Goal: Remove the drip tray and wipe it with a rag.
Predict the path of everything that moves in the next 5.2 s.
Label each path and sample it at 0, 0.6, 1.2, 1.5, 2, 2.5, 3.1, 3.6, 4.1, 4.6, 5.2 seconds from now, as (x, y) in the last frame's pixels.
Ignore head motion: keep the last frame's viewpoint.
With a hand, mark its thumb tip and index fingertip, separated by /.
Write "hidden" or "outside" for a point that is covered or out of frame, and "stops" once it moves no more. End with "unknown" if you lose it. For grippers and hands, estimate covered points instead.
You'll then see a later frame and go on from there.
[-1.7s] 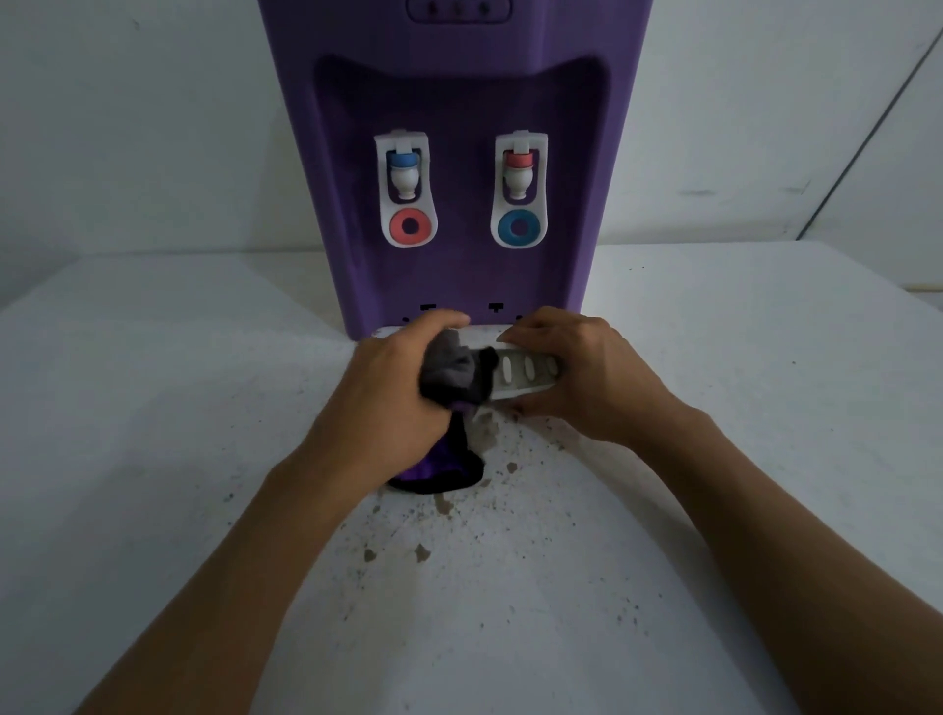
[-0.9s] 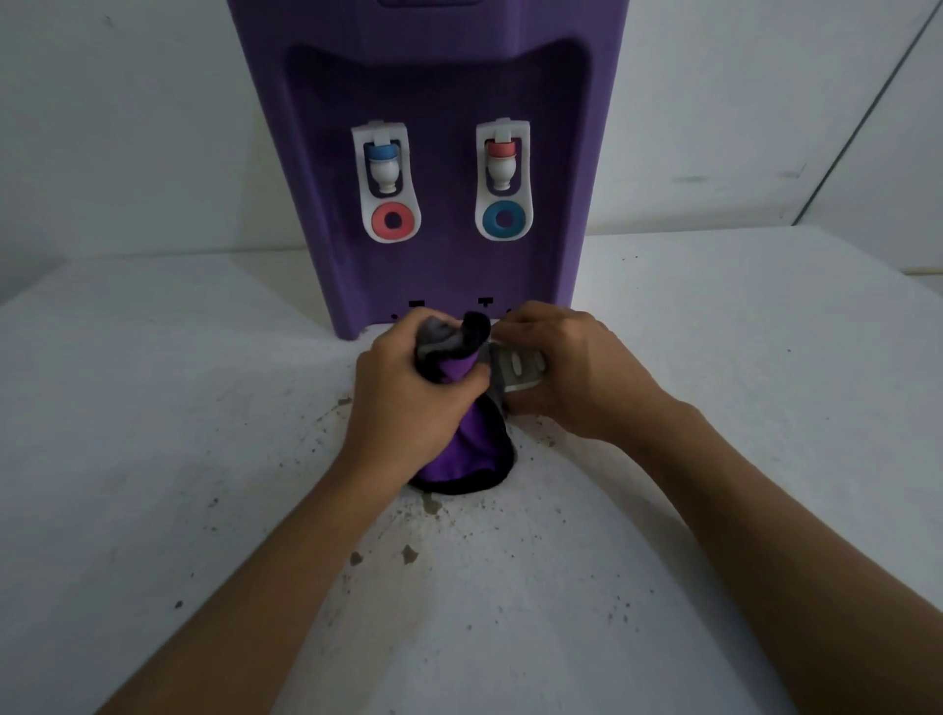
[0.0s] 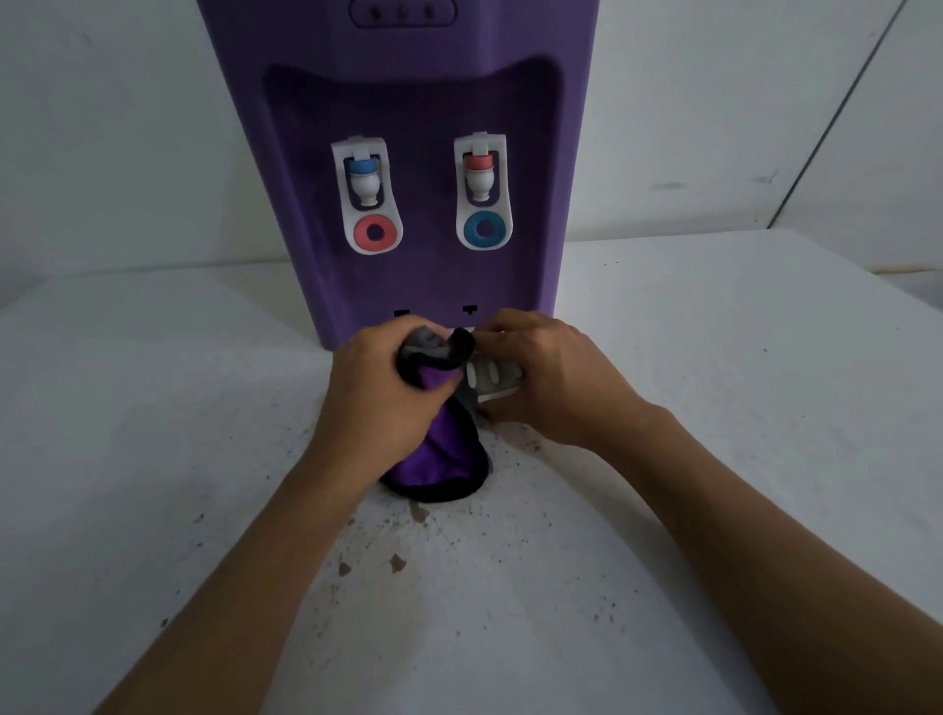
purple and gray rag with black trim: (439, 420) (480, 398) (477, 409) (391, 398) (456, 415) (462, 419) (484, 400) (475, 395) (485, 411) (483, 392) (437, 401)
white slotted drip tray: (477, 377) (432, 370) (433, 372) (450, 377) (500, 375) (441, 372) (430, 370) (432, 373) (427, 372) (361, 369) (493, 367)
left hand: (463, 368)/(451, 342) (468, 364)/(468, 323) (468, 389)/(472, 314) (425, 342)/(410, 311) (488, 365)/(458, 348) (489, 365)/(457, 347) (491, 366)/(481, 336) (485, 357)/(466, 323) (489, 388)/(484, 300) (477, 357)/(475, 306) (470, 354)/(455, 321)
right hand: (476, 409)/(464, 345) (476, 412)/(472, 353) (476, 413)/(471, 352) (473, 409)/(465, 346) (487, 404)/(471, 353) (484, 403)/(470, 355) (502, 402)/(488, 362) (486, 406)/(490, 361) (478, 407)/(476, 327) (485, 407)/(471, 334) (477, 413)/(470, 322)

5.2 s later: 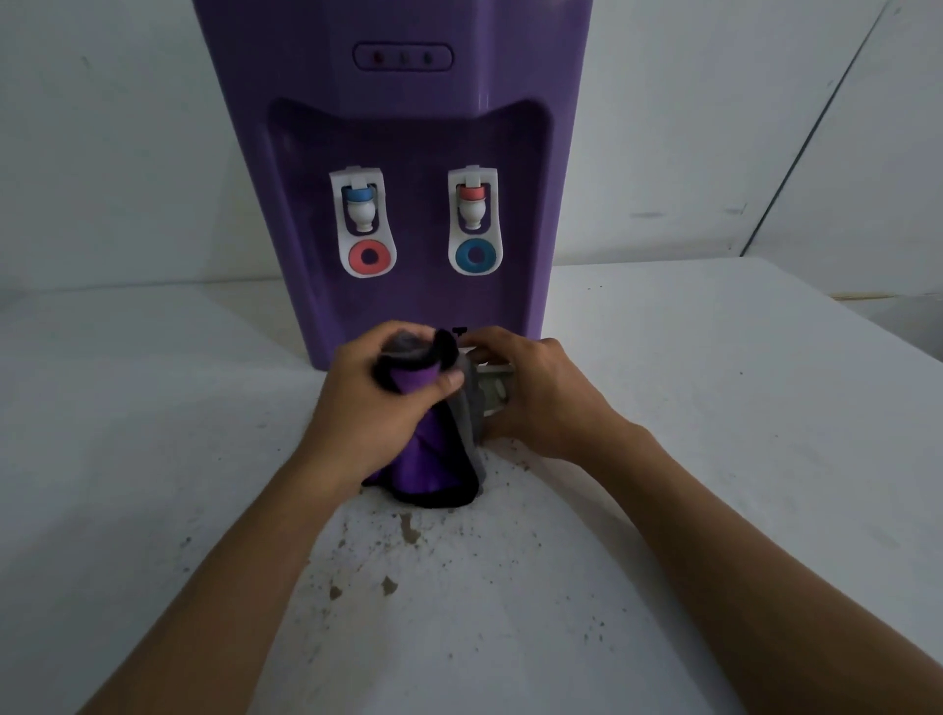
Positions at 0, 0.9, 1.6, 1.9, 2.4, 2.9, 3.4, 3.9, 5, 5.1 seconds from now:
purple and gray rag with black trim: (429, 422) (438, 439) (436, 413) (510, 411) (535, 418) (532, 420) (526, 414) (518, 420) (518, 410) (523, 415)
white slotted drip tray: (483, 388) (494, 389) (441, 394) (418, 397) stops
left hand: (462, 376)/(447, 344) (471, 408)/(450, 366) (463, 450)/(452, 380) (416, 427)/(437, 371) (422, 428)/(426, 358) (426, 430)/(415, 362) (431, 428)/(417, 362) (432, 428)/(419, 360) stops
right hand: (467, 434)/(461, 344) (475, 426)/(463, 355) (420, 413)/(449, 398) (542, 375)/(507, 361) (514, 380)/(503, 340) (486, 367)/(497, 368) (478, 366)/(491, 358) (479, 360)/(484, 363) (487, 369)/(496, 356) (488, 375)/(495, 363)

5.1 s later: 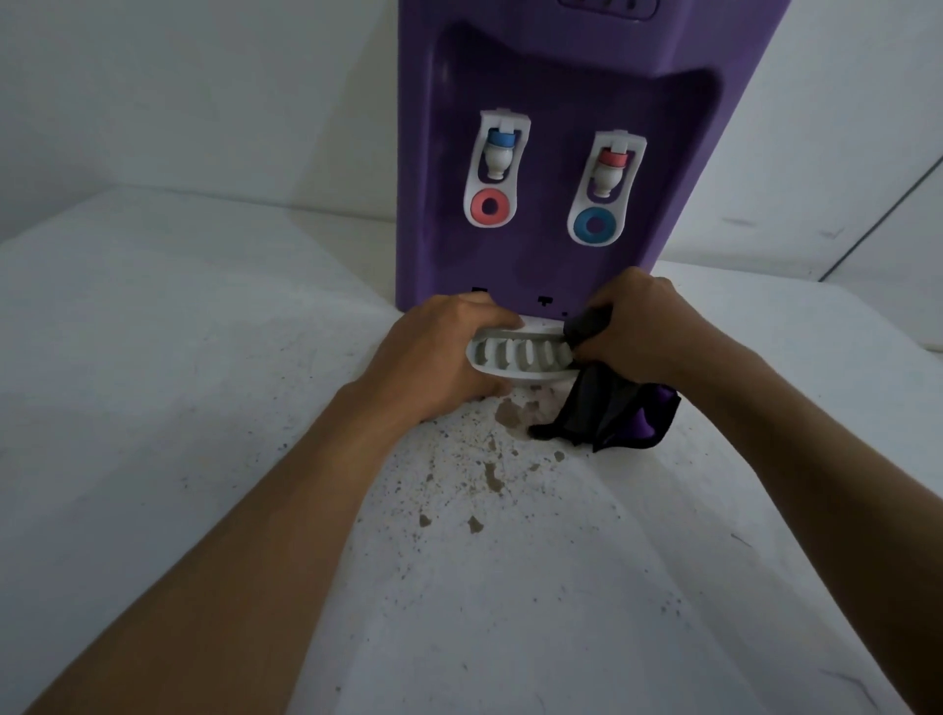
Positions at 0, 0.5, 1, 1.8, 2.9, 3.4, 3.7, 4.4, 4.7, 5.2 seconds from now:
purple and gray rag with black trim: (607, 394) (606, 395) (669, 380) (633, 395) (614, 435) (630, 434) (621, 424) (648, 383) (641, 384) (659, 385)
right hand: (579, 348)/(588, 337) (575, 342)/(590, 337) (637, 333)/(644, 325) (594, 350)/(600, 333) (580, 381)/(594, 375) (595, 376)/(602, 369) (608, 362)/(611, 355) (606, 335)/(624, 316) (606, 341)/(598, 321) (620, 341)/(610, 319)

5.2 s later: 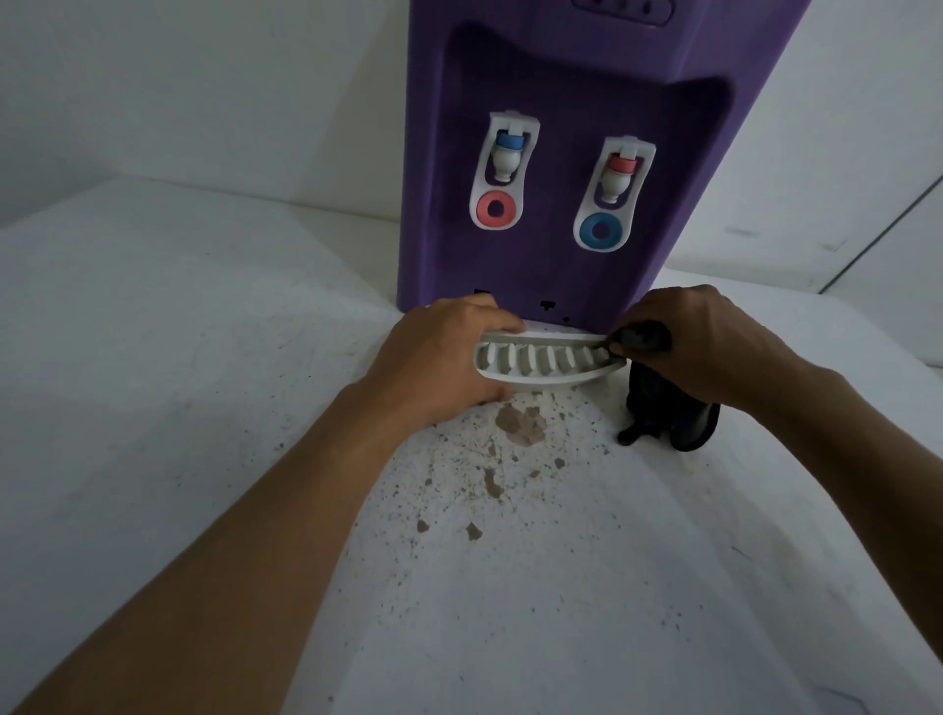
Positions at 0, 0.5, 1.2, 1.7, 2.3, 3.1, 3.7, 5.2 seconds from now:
purple and gray rag with black trim: (660, 394) (644, 378) (644, 382) (594, 380) (597, 389) (566, 392) (571, 393) (574, 389)
left hand: (518, 394)/(525, 324) (516, 396)/(525, 322) (513, 397)/(522, 322) (514, 398)/(520, 333) (516, 401)/(522, 292) (523, 399)/(518, 281) (527, 398)/(512, 279) (530, 395)/(509, 269)
right hand: (621, 348)/(612, 326) (613, 347)/(592, 336) (615, 345)/(595, 334) (554, 339)/(557, 330) (548, 341)/(553, 329) (534, 345)/(527, 331) (531, 345)/(527, 335) (525, 350)/(520, 337)

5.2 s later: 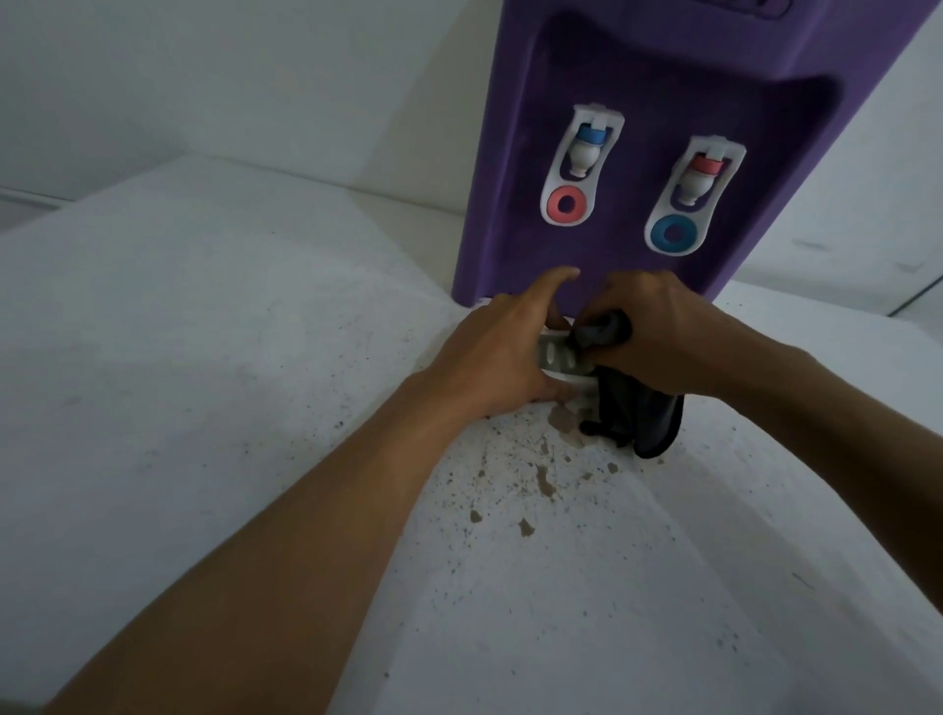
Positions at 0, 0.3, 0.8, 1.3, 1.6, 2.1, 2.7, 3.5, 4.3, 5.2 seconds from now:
purple and gray rag with black trim: (631, 394) (631, 388) (615, 392) (637, 398) (668, 396) (679, 379) (630, 453) (695, 380) (624, 389) (598, 404)
white slotted drip tray: (567, 358) (571, 360) (562, 359) (575, 360) (583, 361) (581, 359) (578, 359) (583, 359) (564, 356) (551, 369)
right hand: (582, 351)/(578, 337) (591, 340)/(576, 329) (575, 336)/(557, 316) (575, 339)/(552, 320) (600, 338)/(589, 330) (664, 321)/(675, 312) (614, 381)/(621, 386) (689, 308)/(670, 300) (576, 341)/(565, 326) (562, 330)/(564, 300)

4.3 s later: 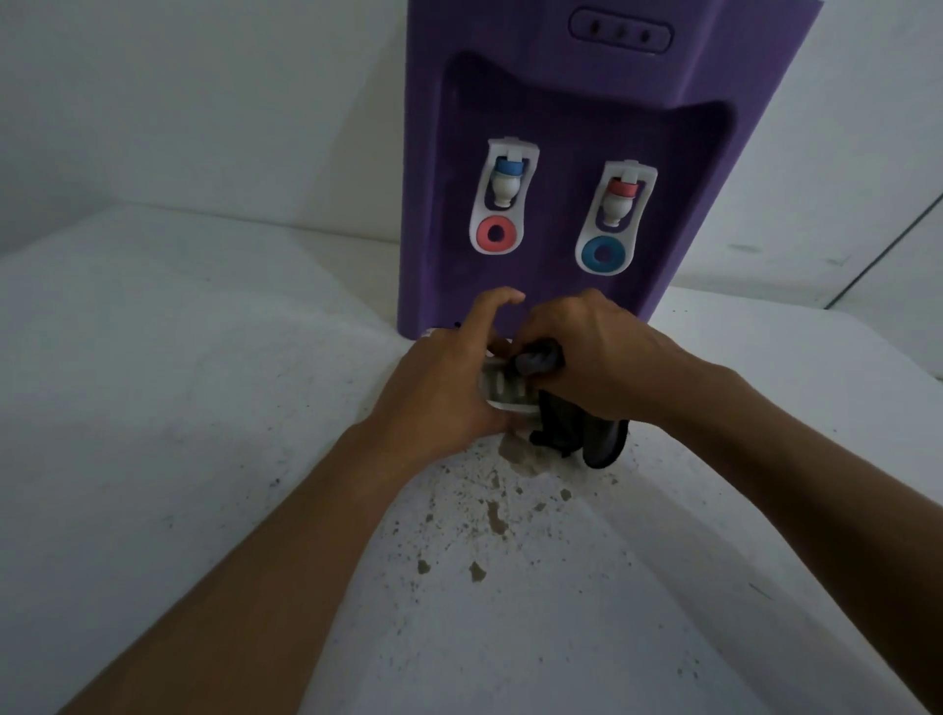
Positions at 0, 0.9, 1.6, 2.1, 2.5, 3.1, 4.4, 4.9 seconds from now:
purple and gray rag with black trim: (570, 413) (547, 430) (576, 433) (559, 443) (551, 449) (564, 450) (668, 425) (576, 430)
white slotted drip tray: (508, 385) (498, 399) (506, 385) (492, 384) (486, 383) (493, 383) (529, 387) (515, 386)
left hand: (536, 421)/(520, 295) (523, 416)/(506, 282) (544, 426)/(508, 289) (522, 414)/(508, 286) (527, 420)/(506, 287) (528, 423)/(517, 295) (531, 432)/(517, 316) (543, 425)/(515, 310)
right hand: (519, 368)/(507, 354) (505, 359)/(504, 329) (535, 385)/(533, 361) (492, 394)/(491, 372) (499, 397)/(488, 367) (510, 404)/(502, 389) (625, 373)/(610, 373) (548, 379)/(537, 369)

